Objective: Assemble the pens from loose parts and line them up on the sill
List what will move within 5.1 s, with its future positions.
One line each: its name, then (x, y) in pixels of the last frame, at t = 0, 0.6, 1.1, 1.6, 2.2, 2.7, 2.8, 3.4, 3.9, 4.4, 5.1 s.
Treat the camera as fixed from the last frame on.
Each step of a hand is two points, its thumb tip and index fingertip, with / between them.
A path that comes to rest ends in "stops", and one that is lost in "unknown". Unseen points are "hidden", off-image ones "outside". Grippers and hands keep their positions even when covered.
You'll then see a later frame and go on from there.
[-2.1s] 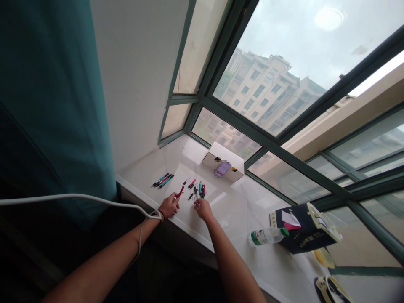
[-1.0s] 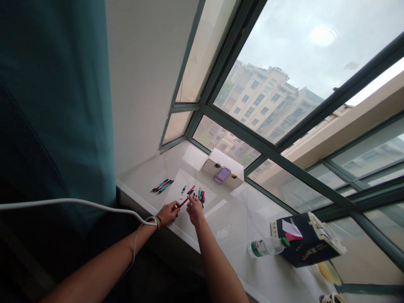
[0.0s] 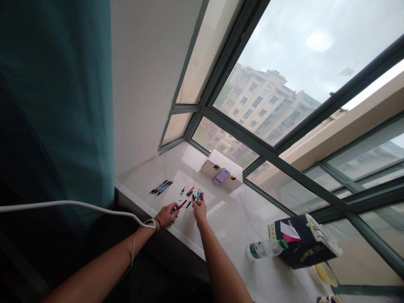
right hand: (193, 201)/(193, 203) (189, 202)/(191, 202) (192, 195)/(192, 198) (188, 200)/(189, 201) (197, 198)/(196, 199) (189, 199)/(189, 198) (188, 198)/(188, 197) (190, 195)/(190, 198) (189, 198)/(189, 200) (206, 188)/(198, 192) unknown

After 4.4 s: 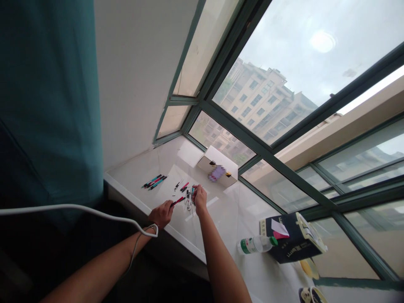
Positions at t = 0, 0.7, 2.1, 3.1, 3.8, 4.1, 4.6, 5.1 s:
black pen grip section: hidden hidden hidden (199, 197) (197, 194) (192, 195) (188, 196) (187, 200)

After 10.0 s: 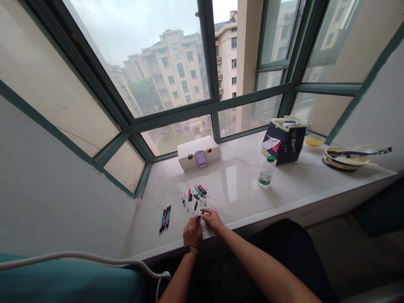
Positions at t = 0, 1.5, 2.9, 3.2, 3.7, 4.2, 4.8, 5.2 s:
right hand: (201, 214)/(201, 213) (201, 213)/(205, 215) (212, 209)/(207, 204) (206, 208)/(205, 203) (207, 214)/(206, 205) (206, 209)/(203, 196) (202, 213)/(194, 202) (201, 214)/(193, 207)

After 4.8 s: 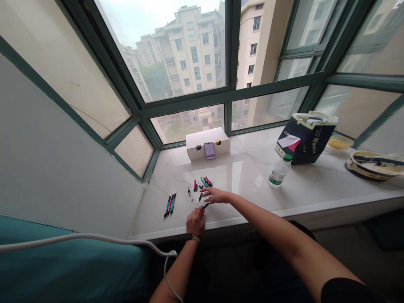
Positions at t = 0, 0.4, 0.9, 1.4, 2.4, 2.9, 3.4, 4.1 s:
red pen barrel: (203, 209) (203, 209) (203, 208) (203, 208) (203, 209) (202, 208) (214, 220) (217, 247)
black pen grip section: (206, 205) (206, 205) (206, 204) (206, 205) (206, 206) (206, 205) (217, 216) (222, 244)
left hand: (203, 211)/(204, 208) (202, 211)/(203, 208) (202, 211)/(203, 208) (202, 211)/(203, 208) (202, 211)/(203, 208) (202, 211)/(203, 208) (215, 219)/(218, 221) (217, 247)/(220, 245)
right hand: (207, 205)/(200, 193) (206, 206)/(198, 198) (209, 205)/(207, 200) (209, 202)/(209, 205) (208, 202)/(208, 204) (208, 201)/(209, 203) (218, 209)/(222, 217) (222, 234)/(233, 243)

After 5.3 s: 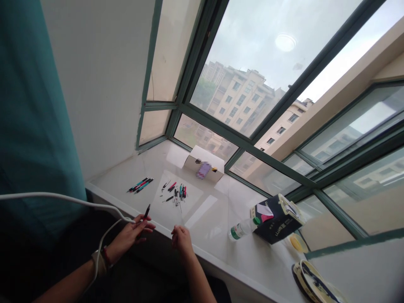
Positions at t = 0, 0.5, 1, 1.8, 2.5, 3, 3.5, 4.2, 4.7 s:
red pen barrel: (143, 221) (153, 200) (151, 199) (153, 197) (159, 204) (169, 212) (168, 213) stops
black pen grip section: (147, 211) (151, 187) (150, 185) (151, 186) (172, 204) (166, 201) (168, 205) (171, 213) (170, 214)
thin pen refill: (181, 217) (181, 209) (180, 208) (180, 209) (181, 209) (180, 209) (178, 203) (177, 203) hidden
left hand: (149, 219)/(151, 221) (157, 191)/(157, 194) (153, 190)/(154, 193) (157, 192)/(155, 194) (168, 204)/(165, 203) (171, 205)/(171, 207) unknown
right hand: (176, 224)/(172, 234) (176, 219)/(175, 225) (176, 217)/(175, 224) (177, 217)/(176, 225) (176, 218)/(175, 223) (176, 218)/(176, 223) (176, 207)/(176, 217) (174, 207)/(177, 218) (173, 211)/(173, 217)

